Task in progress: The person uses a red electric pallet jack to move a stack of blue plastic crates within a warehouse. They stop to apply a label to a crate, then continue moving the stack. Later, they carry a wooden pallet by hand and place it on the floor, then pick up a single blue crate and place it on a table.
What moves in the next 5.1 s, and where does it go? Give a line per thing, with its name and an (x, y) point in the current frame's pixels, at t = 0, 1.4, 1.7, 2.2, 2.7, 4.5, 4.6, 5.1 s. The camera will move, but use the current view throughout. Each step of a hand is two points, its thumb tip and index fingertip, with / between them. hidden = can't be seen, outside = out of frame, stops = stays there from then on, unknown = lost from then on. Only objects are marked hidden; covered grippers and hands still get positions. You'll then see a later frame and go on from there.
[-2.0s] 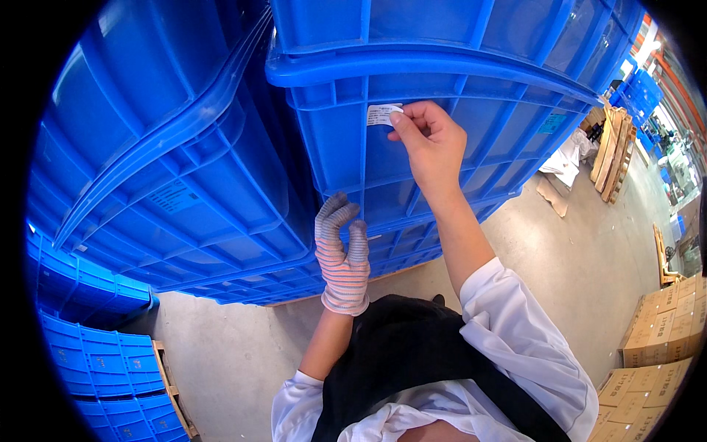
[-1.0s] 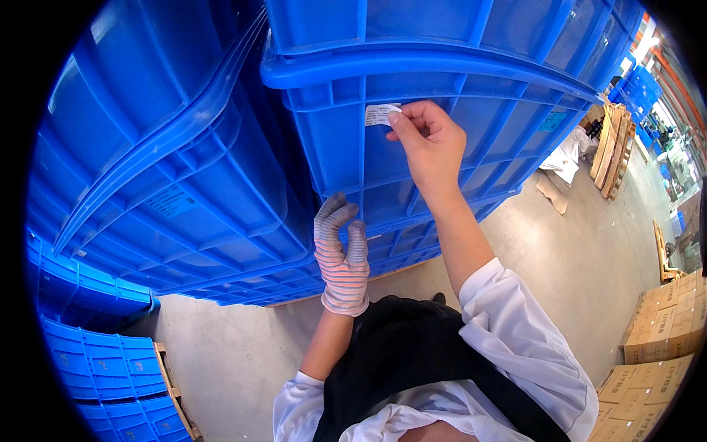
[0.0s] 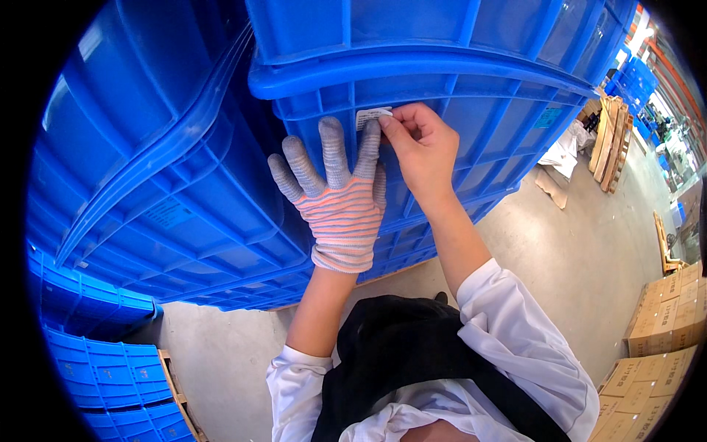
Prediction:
left hand: (377, 164)/(376, 122) (377, 168)/(385, 132) (377, 180)/(379, 153) (370, 172)/(366, 141) (367, 184)/(367, 159) (360, 199)/(356, 173) (362, 194)/(358, 167) (367, 183)/(364, 158)
right hand: (383, 118)/(387, 120) (403, 156)/(383, 116) (413, 166)/(397, 135) (386, 151)/(365, 113) (384, 158)/(365, 121) (388, 152)/(394, 140) (373, 138)/(384, 135) (371, 129)/(378, 132)

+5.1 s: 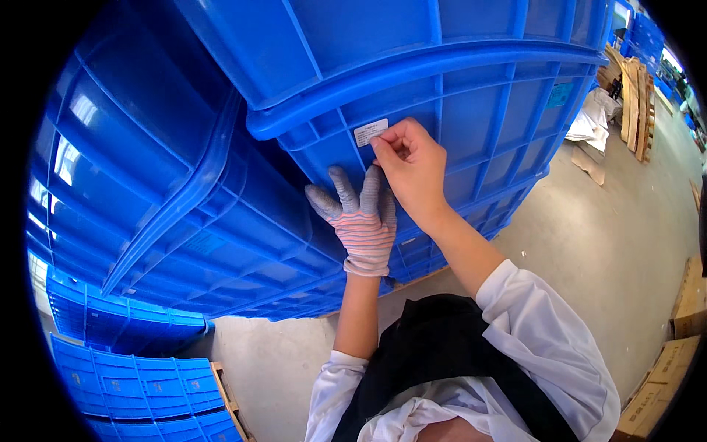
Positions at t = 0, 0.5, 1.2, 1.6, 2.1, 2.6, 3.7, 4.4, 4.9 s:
red electric pallet jack: hidden hidden hidden hidden hidden hidden (494, 138) (494, 138) (497, 120)
left hand: (384, 191)/(376, 169) (385, 189)/(380, 169) (385, 193)/(382, 172) (384, 193)/(381, 172) (384, 193)/(382, 171) (383, 193)/(380, 171) (493, 320)/(484, 307) (562, 183)/(555, 177) (523, 54)/(511, 53)
right hand: (376, 141)/(383, 143) (375, 140)/(384, 142) (383, 157)/(370, 136) (386, 157)/(373, 136) (386, 164)/(374, 145) (393, 164)/(382, 147) (596, 286)/(593, 280) (611, 196)/(608, 193) (549, 70)/(543, 60)

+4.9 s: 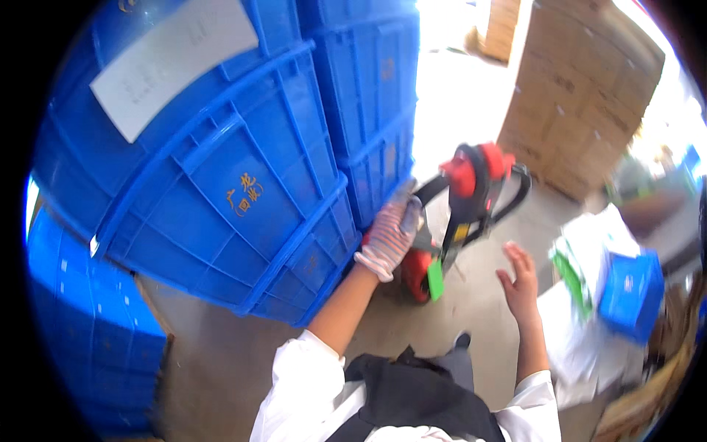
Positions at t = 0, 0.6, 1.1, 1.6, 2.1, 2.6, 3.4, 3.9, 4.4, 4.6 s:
red electric pallet jack: (425, 260) (430, 258) (436, 271) (448, 257) (479, 234) (480, 229) (458, 242) (443, 246) (431, 248) (437, 250)
stack of blue plastic crates on a pallet: (254, 155) (254, 155) (369, 145) (469, 93) (485, 81) (486, 86) (485, 79) (503, 141) (492, 171) (504, 179)
left hand: (412, 206)/(408, 189) (445, 325)/(450, 324) (546, 362)/(533, 369) (574, 316)/(560, 337) (554, 311)/(552, 333) (559, 299)/(559, 321) (567, 285)/(562, 307) (532, 299)/(524, 317) (525, 310)/(515, 322) (526, 323)/(514, 334)
right hand: (498, 276)/(505, 254) (553, 283)/(534, 261) (580, 323)/(572, 315) (593, 279)/(583, 274) (593, 253)/(586, 251) (591, 243)/(586, 245) (575, 247)/(572, 247) (539, 270)/(537, 271) (537, 282)/(536, 282) (541, 295)/(539, 296)

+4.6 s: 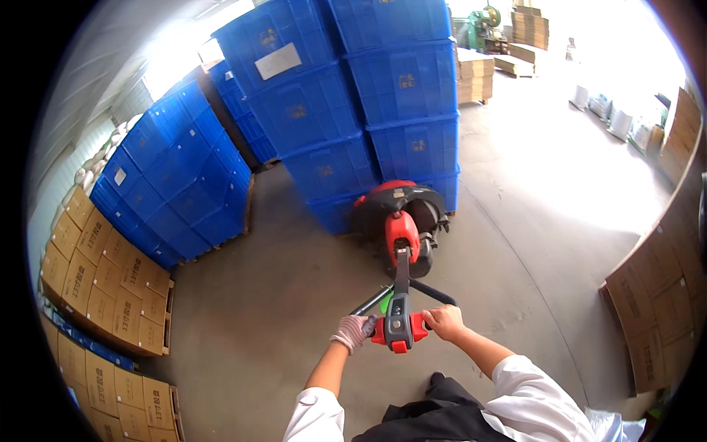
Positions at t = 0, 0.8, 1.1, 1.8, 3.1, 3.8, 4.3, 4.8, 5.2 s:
red electric pallet jack: (401, 234) (330, 228) (310, 227) (290, 213) (294, 206) (353, 200) (371, 201) (369, 195) (384, 191)
stack of blue plastic crates on a pallet: (359, 110) (308, 90) (296, 97) (277, 97) (287, 108) (327, 116) (339, 104) (331, 102) (339, 103)
left hand: (376, 317)/(367, 328) (290, 293)/(291, 296) (285, 295)/(288, 290) (268, 253)/(275, 253) (274, 230)/(280, 232) (294, 239)/(296, 245) (298, 244)/(297, 251) (329, 259)/(328, 267) (355, 261)/(349, 279)
right hand: (422, 314)/(429, 323) (320, 316)/(329, 330) (319, 313)/(327, 328) (301, 274)/(310, 296) (278, 255)/(284, 271) (309, 265)/(311, 278) (308, 264)/(309, 277) (364, 278)/(368, 290) (401, 275)/(408, 288)

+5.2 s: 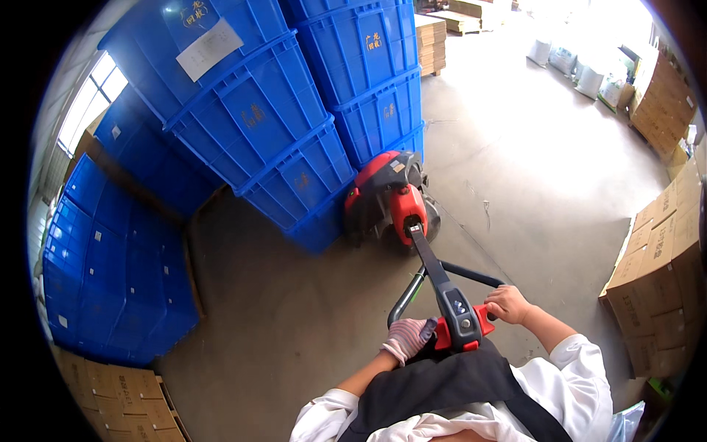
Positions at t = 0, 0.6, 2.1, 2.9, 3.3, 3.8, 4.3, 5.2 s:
red electric pallet jack: (405, 210) (456, 199) (493, 171) (484, 150) (487, 139) (474, 151) (437, 185) (377, 238)
stack of blue plastic crates on a pallet: (298, 105) (349, 91) (419, 42) (399, 43) (394, 48) (377, 67) (344, 113) (264, 139)
left hand: (438, 321)/(426, 333) (507, 295)/(494, 314) (534, 256)/(534, 268) (555, 198)/(554, 217) (562, 175)/(563, 196) (515, 176)/(510, 199) (425, 248)/(423, 260) (390, 311)/(388, 312)
right hand: (488, 305)/(492, 309) (539, 265)/(538, 264) (570, 236)/(558, 232) (566, 176)/(552, 179) (569, 154)/(558, 156) (551, 155)/(550, 158) (514, 253)/(511, 257) (449, 343)/(461, 336)

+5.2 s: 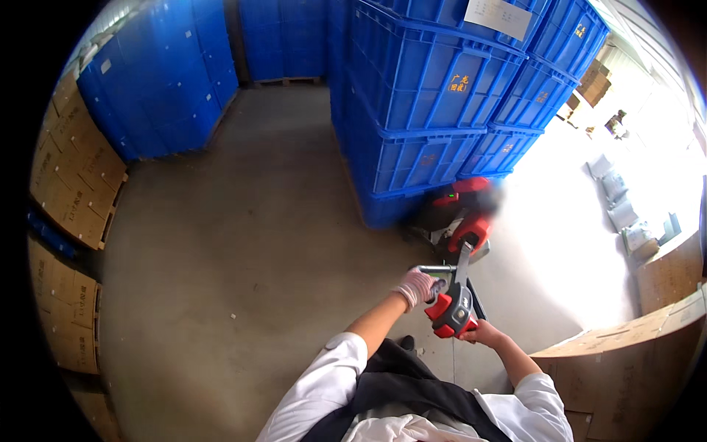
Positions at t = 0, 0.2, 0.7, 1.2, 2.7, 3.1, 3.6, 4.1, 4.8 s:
red electric pallet jack: (470, 230) (467, 229) (466, 224) (479, 212) (535, 227) (533, 229) (526, 233) (530, 245) (532, 257)
stack of blue plastic crates on a pallet: (453, 99) (451, 97) (454, 97) (476, 88) (526, 106) (528, 105) (524, 115) (541, 132) (551, 130)
left hand: (439, 286)/(432, 286) (430, 276)/(419, 279) (415, 261)/(406, 264) (423, 233)/(414, 242) (570, 317)/(559, 316) (579, 310)/(567, 308) (582, 302)/(572, 307) (569, 303)/(560, 306) (569, 311)/(558, 315)
right hand: (457, 338)/(466, 339) (442, 334)/(452, 337) (424, 327)/(436, 329) (441, 295)/(443, 312) (593, 283)/(587, 288) (594, 279)/(589, 283) (591, 280)/(587, 284) (579, 282)/(577, 287) (579, 291)/(576, 296)

